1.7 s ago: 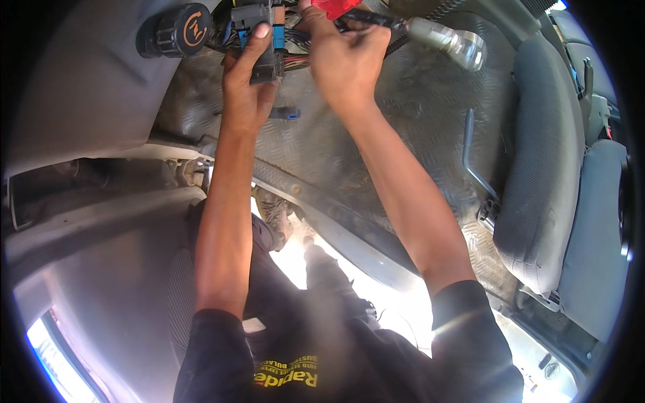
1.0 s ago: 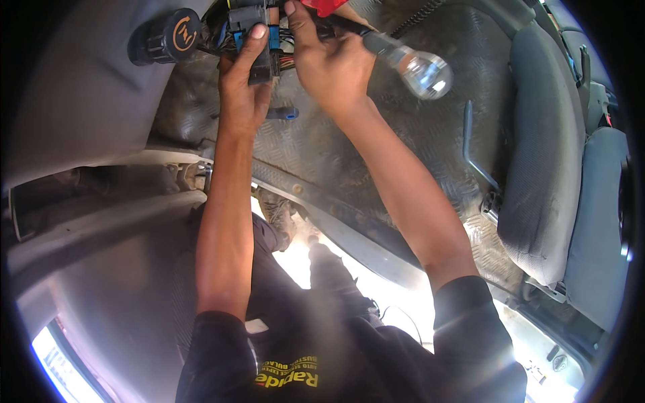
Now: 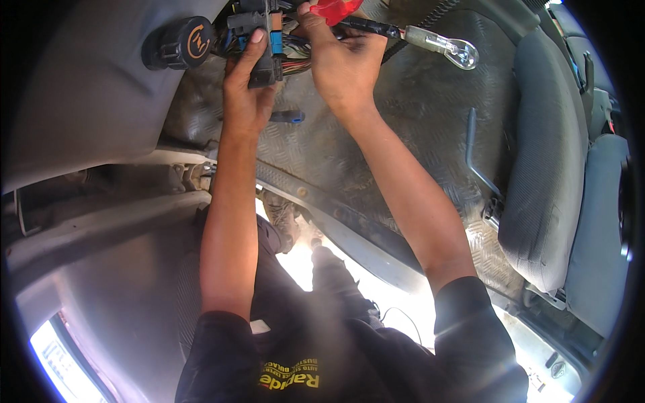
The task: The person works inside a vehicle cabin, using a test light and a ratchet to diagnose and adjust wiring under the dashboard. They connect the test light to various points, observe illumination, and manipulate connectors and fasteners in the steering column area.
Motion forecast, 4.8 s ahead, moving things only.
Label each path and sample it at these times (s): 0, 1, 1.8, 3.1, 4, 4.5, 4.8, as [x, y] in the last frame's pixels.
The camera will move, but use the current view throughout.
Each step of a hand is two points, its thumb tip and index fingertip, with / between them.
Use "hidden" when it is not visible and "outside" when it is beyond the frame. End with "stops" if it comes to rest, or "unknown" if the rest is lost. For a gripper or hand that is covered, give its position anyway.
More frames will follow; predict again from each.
test light with bulb and black corrugated lead: [395, 32] [389, 39] [384, 33] [379, 29] stops
grey and blue wiring connector block: [264, 46] [261, 49] [263, 48] [240, 57] [242, 57] [247, 62] [246, 62]
left hand: [256, 34]/[263, 22] [245, 37]/[258, 25] [259, 38]/[262, 22] [209, 49]/[242, 23] [219, 49]/[246, 28] [229, 66]/[259, 33] [229, 66]/[257, 33]
right hand: [304, 18]/[309, 12] [299, 24]/[301, 16] [306, 21]/[307, 13] [319, 7]/[312, 17] [317, 18]/[310, 29] [324, 19]/[309, 21] [328, 18]/[312, 19]

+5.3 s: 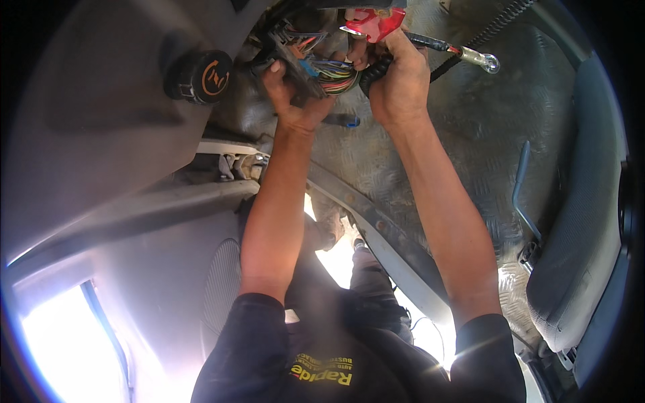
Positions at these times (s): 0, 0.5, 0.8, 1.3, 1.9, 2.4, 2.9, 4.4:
test light with bulb and black corrugated lead: [435, 44] [442, 48] [436, 34] [473, 136] [475, 154] [463, 170] [454, 177] outside
grey and blue wiring connector block: [294, 66] [308, 60] [319, 51] [301, 65] stops
left hand: [268, 66]/[304, 35] [281, 50]/[318, 28] [311, 56]/[309, 54] [380, 261]/[403, 191] unknown
right hand: [382, 26]/[367, 26] [374, 22]/[369, 34] [371, 27]/[364, 31] [421, 127]/[425, 127] [432, 134]/[436, 133] [428, 142]/[435, 136] [430, 144]/[437, 138] [595, 104]/[593, 95]

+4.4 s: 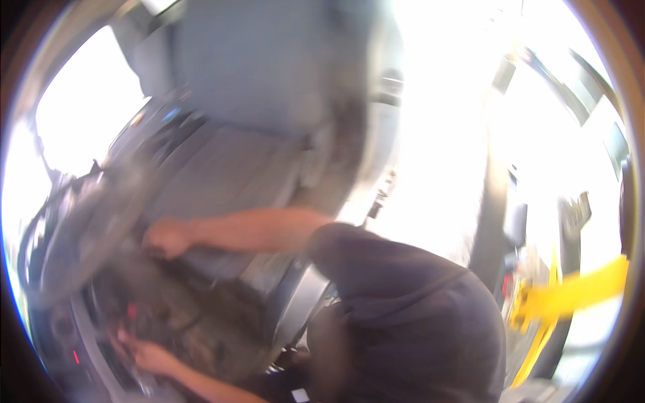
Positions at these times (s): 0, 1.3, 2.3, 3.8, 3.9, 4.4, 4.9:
test light with bulb and black corrugated lead: [139, 371] hidden [109, 327] [112, 329] [112, 330] [112, 330] [104, 329]
left hand: [122, 330]/[116, 325] [121, 322]/[116, 322] [102, 306]/[100, 308] stops
right hand: [154, 256]/[153, 250] [158, 284]/[157, 277] [171, 259]/[177, 255] [177, 265]/[179, 260] stops

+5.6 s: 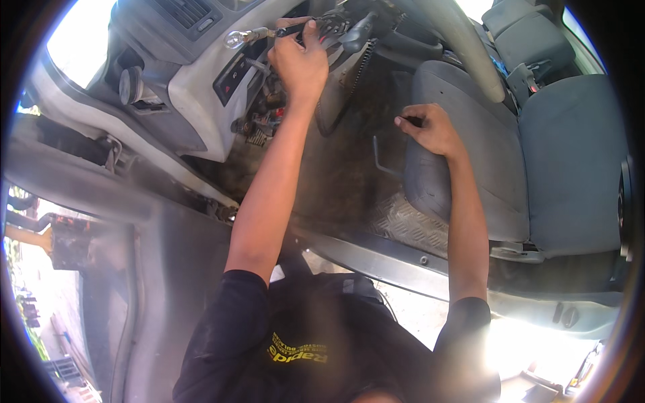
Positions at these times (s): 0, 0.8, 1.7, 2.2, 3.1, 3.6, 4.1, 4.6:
test light with bulb and black corrugated lead: [280, 32] [293, 108] [236, 235] [242, 225] [241, 222] [237, 225] [209, 288] [201, 302]
left hand: [312, 24]/[306, 25] [327, 94]/[324, 92] [254, 223]/[257, 219] [258, 207]/[261, 205] [252, 214]/[254, 211] [251, 214]/[252, 209] [238, 257]/[236, 250] [208, 272]/[201, 265]
right hand: [399, 123]/[401, 120] [401, 120]/[404, 120] [382, 23]/[381, 19] [384, 43]/[395, 39] [379, 34]/[379, 30] [370, 41]/[371, 26] [369, 78]/[370, 67] [370, 111]/[369, 103]

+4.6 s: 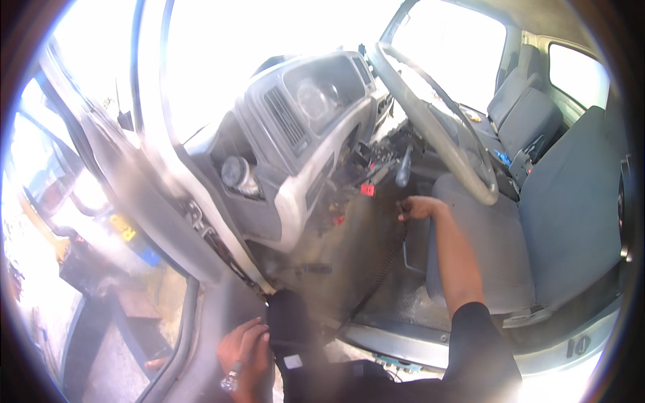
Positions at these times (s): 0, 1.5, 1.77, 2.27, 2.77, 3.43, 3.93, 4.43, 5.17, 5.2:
test light with bulb and black corrugated lead: [242, 363] [248, 361] [253, 351] [256, 356] [256, 363] outside hidden hidden hidden hidden
white truck door with grey inner panel: [197, 338] [197, 338] [198, 344] [205, 355] outside outside outside outside outside outside
left hand: [267, 335]/[262, 329] [256, 334]/[250, 326] [253, 334]/[249, 327] [254, 336]/[252, 328] [252, 330]/[249, 322] outside unknown
right hand: [400, 219]/[399, 212] [380, 227]/[380, 225] [399, 218]/[390, 222] [383, 244]/[373, 248] [363, 241]/[358, 248] outside unknown

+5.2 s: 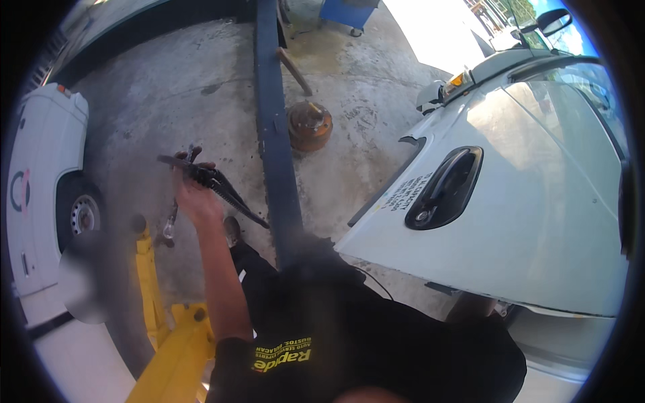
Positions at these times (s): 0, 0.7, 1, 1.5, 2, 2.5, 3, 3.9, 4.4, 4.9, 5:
test light with bulb and black corrugated lead: [193, 176] [126, 176] [127, 154] [179, 65] [203, 28] [225, 7] outside [234, 126] [351, 297] [409, 353] [408, 354]
white truck door with grey inner panel: [499, 207] [519, 241] [529, 236] stops
left hand: [176, 162]/[186, 148] [116, 165]/[126, 160] [118, 141]/[126, 139] [174, 57]/[181, 61] [201, 22]/[205, 26] [224, 4]/[227, 9] outside [235, 174]/[231, 186] [364, 324]/[360, 331] [427, 341]/[429, 339] [427, 343]/[429, 340]
right hand: [551, 186]/[544, 182] [525, 243]/[519, 248] [432, 297]/[425, 300] [283, 150]/[285, 157] [235, 98]/[237, 106] [234, 48]/[235, 53] outside [82, 272]/[89, 264] [282, 401]/[276, 388] outside outside

